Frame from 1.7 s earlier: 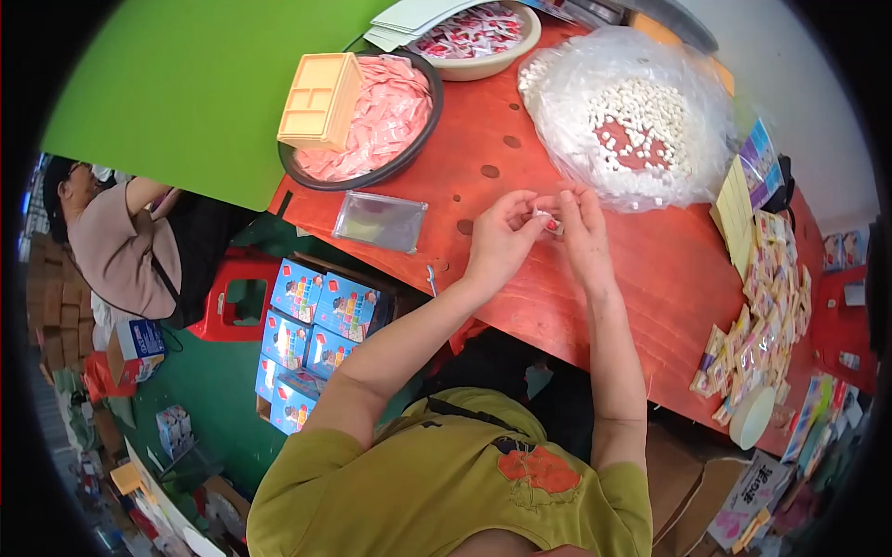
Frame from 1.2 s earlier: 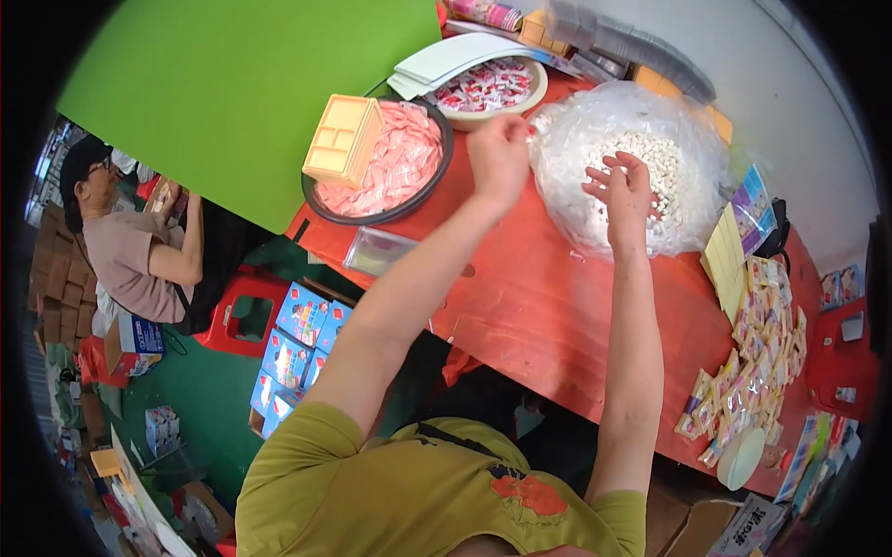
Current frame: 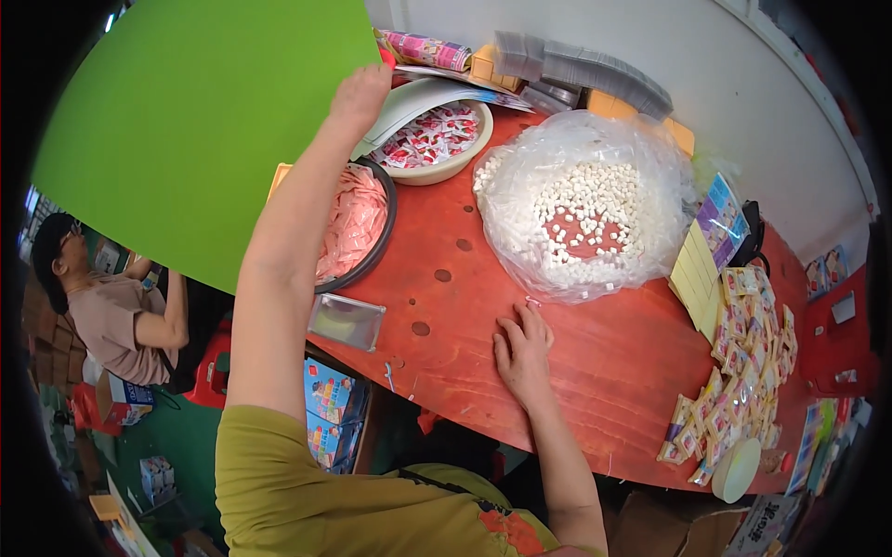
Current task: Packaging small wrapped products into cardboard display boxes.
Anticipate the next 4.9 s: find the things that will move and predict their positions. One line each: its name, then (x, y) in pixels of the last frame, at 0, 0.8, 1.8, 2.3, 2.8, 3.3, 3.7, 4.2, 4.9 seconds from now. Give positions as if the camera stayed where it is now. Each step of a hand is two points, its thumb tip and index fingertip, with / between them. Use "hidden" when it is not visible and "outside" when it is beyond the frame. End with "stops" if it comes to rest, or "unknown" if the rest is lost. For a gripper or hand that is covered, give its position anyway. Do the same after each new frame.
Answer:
blue printed cardboard display box: (467, 85) (431, 261) (613, 394) (651, 444) (638, 505) (601, 548) outside outside (607, 497)
stack of long white cards: (411, 104) (398, 133) stops
left hand: (377, 84)/(379, 81) (339, 474)/(343, 467) (470, 526)/(479, 503) (573, 514)/(561, 478) (604, 515)/(589, 472) (610, 538)/(603, 503) (599, 541)/(603, 512) (613, 545)/(615, 494) (661, 515)/(667, 502)
right hand: (499, 337)/(504, 321) (524, 333)/(596, 301) (673, 500)/(678, 472) outside/(683, 534) outside/(657, 554) outside/(590, 543) outside/(580, 542) outside/(589, 527) outside

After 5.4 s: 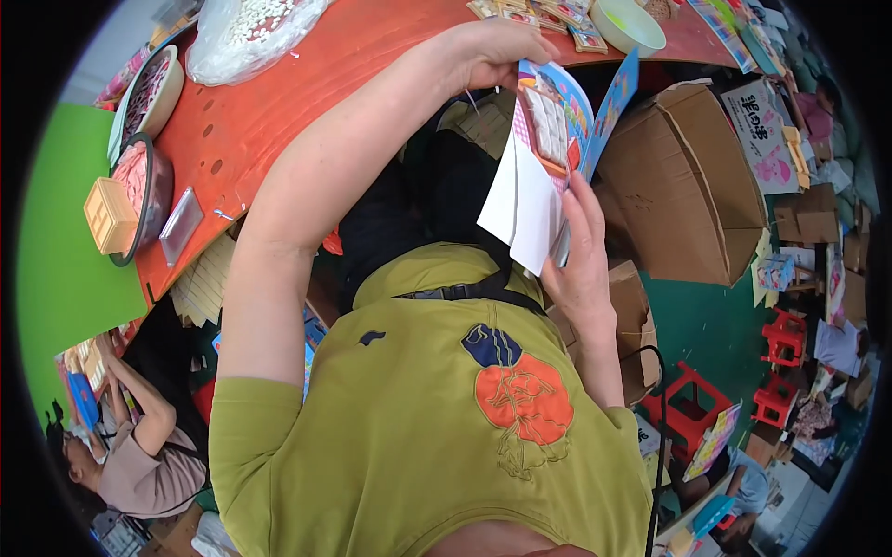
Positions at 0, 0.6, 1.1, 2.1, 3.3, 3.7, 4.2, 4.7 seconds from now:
blue printed cardboard display box: (555, 153) (626, 168) (624, 152) (576, 134) (438, 188) (426, 198) (406, 190) (398, 151)
left hand: (556, 54)/(558, 55) (631, 244)/(612, 156) (595, 206)/(598, 157) (567, 84)/(567, 82) (310, 167)/(315, 85) (368, 184)/(356, 157) (315, 175)/(314, 154) (307, 145)/(314, 132)
right hand: (535, 238)/(567, 188) (671, 176)/(646, 171) (641, 181)/(636, 165) (721, 194)/(695, 205) (505, 141)/(503, 148) (462, 162)/(470, 165) (420, 149)/(417, 139) (395, 102)/(391, 99)

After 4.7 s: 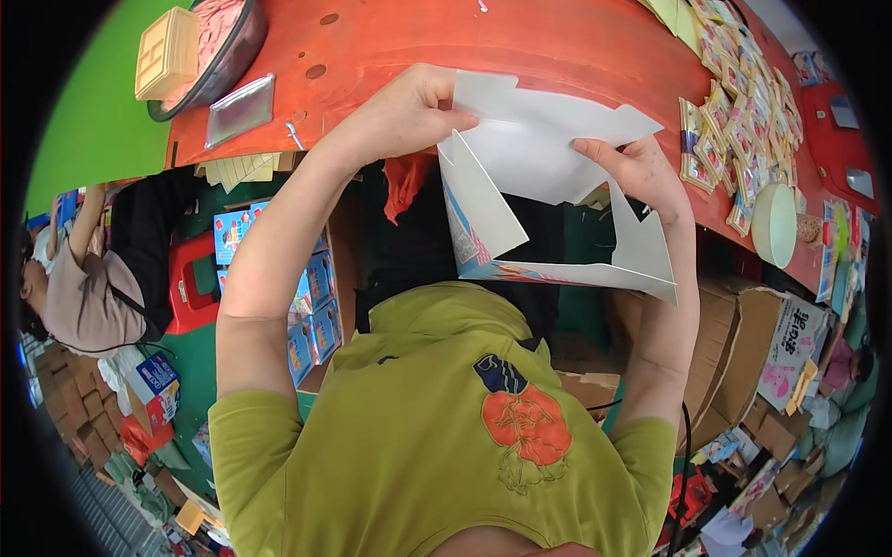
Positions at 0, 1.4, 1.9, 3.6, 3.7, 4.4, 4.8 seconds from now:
blue printed cardboard display box: (551, 195) (531, 270) (546, 280) (551, 294) (551, 295) (535, 290) (533, 289)
left hand: (475, 121)/(490, 112) (465, 201)/(481, 190) (489, 202)/(509, 202) (563, 241)/(565, 224) (563, 240)/(564, 224) (573, 235)/(573, 219) (578, 231)/(572, 218)
right hand: (579, 146)/(572, 135) (573, 251)/(550, 216) (586, 246)/(572, 227) (602, 279)/(598, 245) (599, 274)/(597, 245) (570, 308)/(586, 287) (559, 284)/(602, 235)

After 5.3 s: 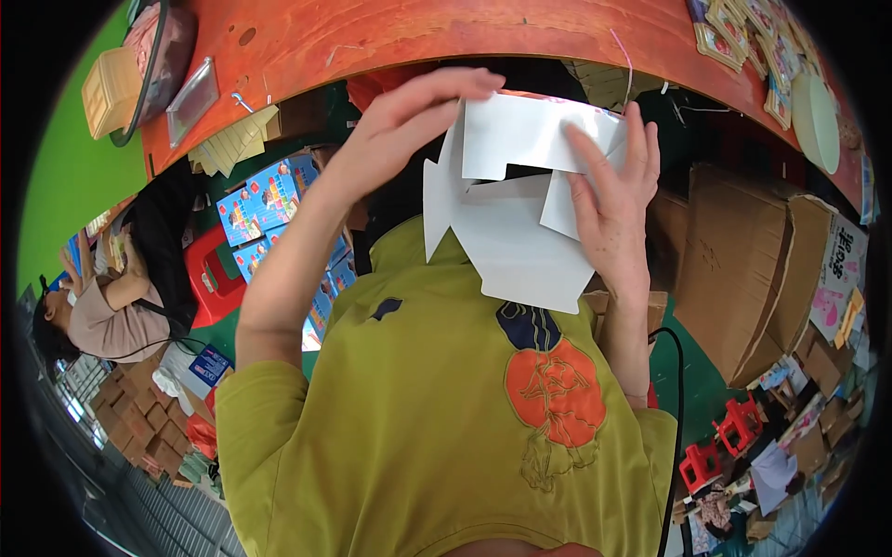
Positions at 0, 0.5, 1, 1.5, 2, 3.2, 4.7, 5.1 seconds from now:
blue printed cardboard display box: (530, 188) (540, 171) (535, 170) (541, 156) (551, 164) (561, 150) (563, 164) (562, 164)
left hand: (458, 120)/(491, 106) (507, 178)/(525, 138) (495, 174)/(502, 142) (505, 133)/(511, 73) (504, 153)/(515, 105) (496, 215)/(516, 194) (526, 153)/(532, 132) (522, 150)/(532, 128)
right hand: (581, 176)/(574, 130) (580, 161)/(562, 123) (574, 172)/(568, 122) (552, 271)/(559, 232) (575, 221)/(580, 176) (576, 228)/(569, 196) (582, 198)/(594, 185) (586, 208)/(590, 200)

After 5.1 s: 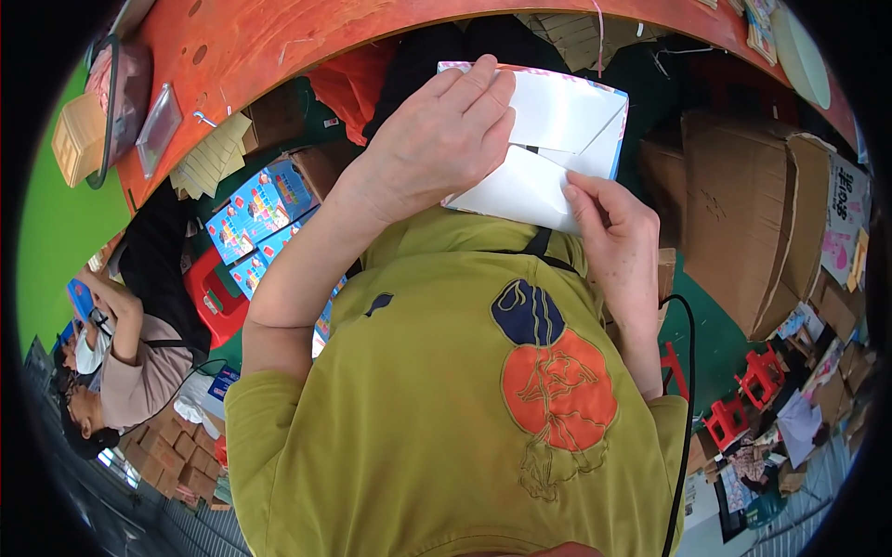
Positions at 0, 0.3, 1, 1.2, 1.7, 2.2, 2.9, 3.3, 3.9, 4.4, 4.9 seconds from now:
blue printed cardboard display box: (537, 145) (536, 146) (533, 149) (537, 150) (533, 143) (532, 129) (517, 126) (527, 137) (581, 245) (577, 219) hidden
left hand: (489, 135)/(496, 109) (488, 142)/(493, 108) (482, 143)/(488, 87) (487, 148)/(497, 97) (480, 136)/(486, 87) (475, 130)/(461, 66) (437, 100)/(411, 59) (430, 90)/(422, 48) (471, 176)/(491, 80) (443, 130)/(466, 51) (579, 304)/(655, 209)
right hand: (572, 191)/(575, 181) (574, 197)/(576, 186) (560, 177)/(575, 156) (562, 181)/(585, 156) (565, 205)/(585, 175) (567, 202)/(569, 168) (575, 168)/(607, 118) (614, 172)/(628, 124) (651, 367)/(647, 250) (701, 351)/(690, 243) unknown

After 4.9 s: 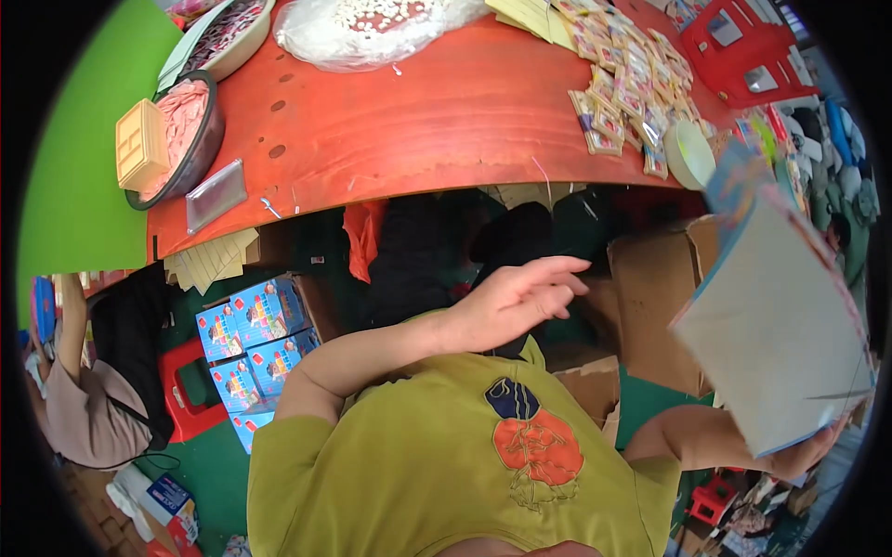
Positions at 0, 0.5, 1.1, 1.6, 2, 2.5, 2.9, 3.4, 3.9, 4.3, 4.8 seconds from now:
blue printed cardboard display box: (774, 320) (534, 37) (504, 47) (488, 40) stops
stack of wrapped candy trays: hidden hidden (613, 86) (613, 86) (615, 84) (616, 79) (616, 68) (593, 124) (557, 136) (568, 146) (557, 145)
wrapped candy tray: hidden hidden (623, 117) (623, 117) (623, 117) (623, 117) (623, 117) (623, 117) (623, 117) (627, 109) (583, 119)
left hand: (560, 297)/(580, 261) (403, 166)/(406, 154) (494, 98)/(454, 75) (617, 93)/(609, 87) (613, 90)/(591, 80) (619, 78)/(611, 81) (622, 93)/(607, 72) (598, 179)/(575, 117) (576, 148)/(567, 126) (578, 137)/(571, 129) (571, 134)/(562, 125)
right hand: (828, 416)/(840, 357) (522, 127)/(506, 119) (527, 132)/(518, 108) (644, 83)/(673, 94) (645, 75)/(674, 85) (632, 84)/(662, 85) (625, 86)/(649, 73) (591, 146)/(617, 118) (604, 145)/(605, 127) (613, 122)/(640, 117) (580, 144)/(600, 124)

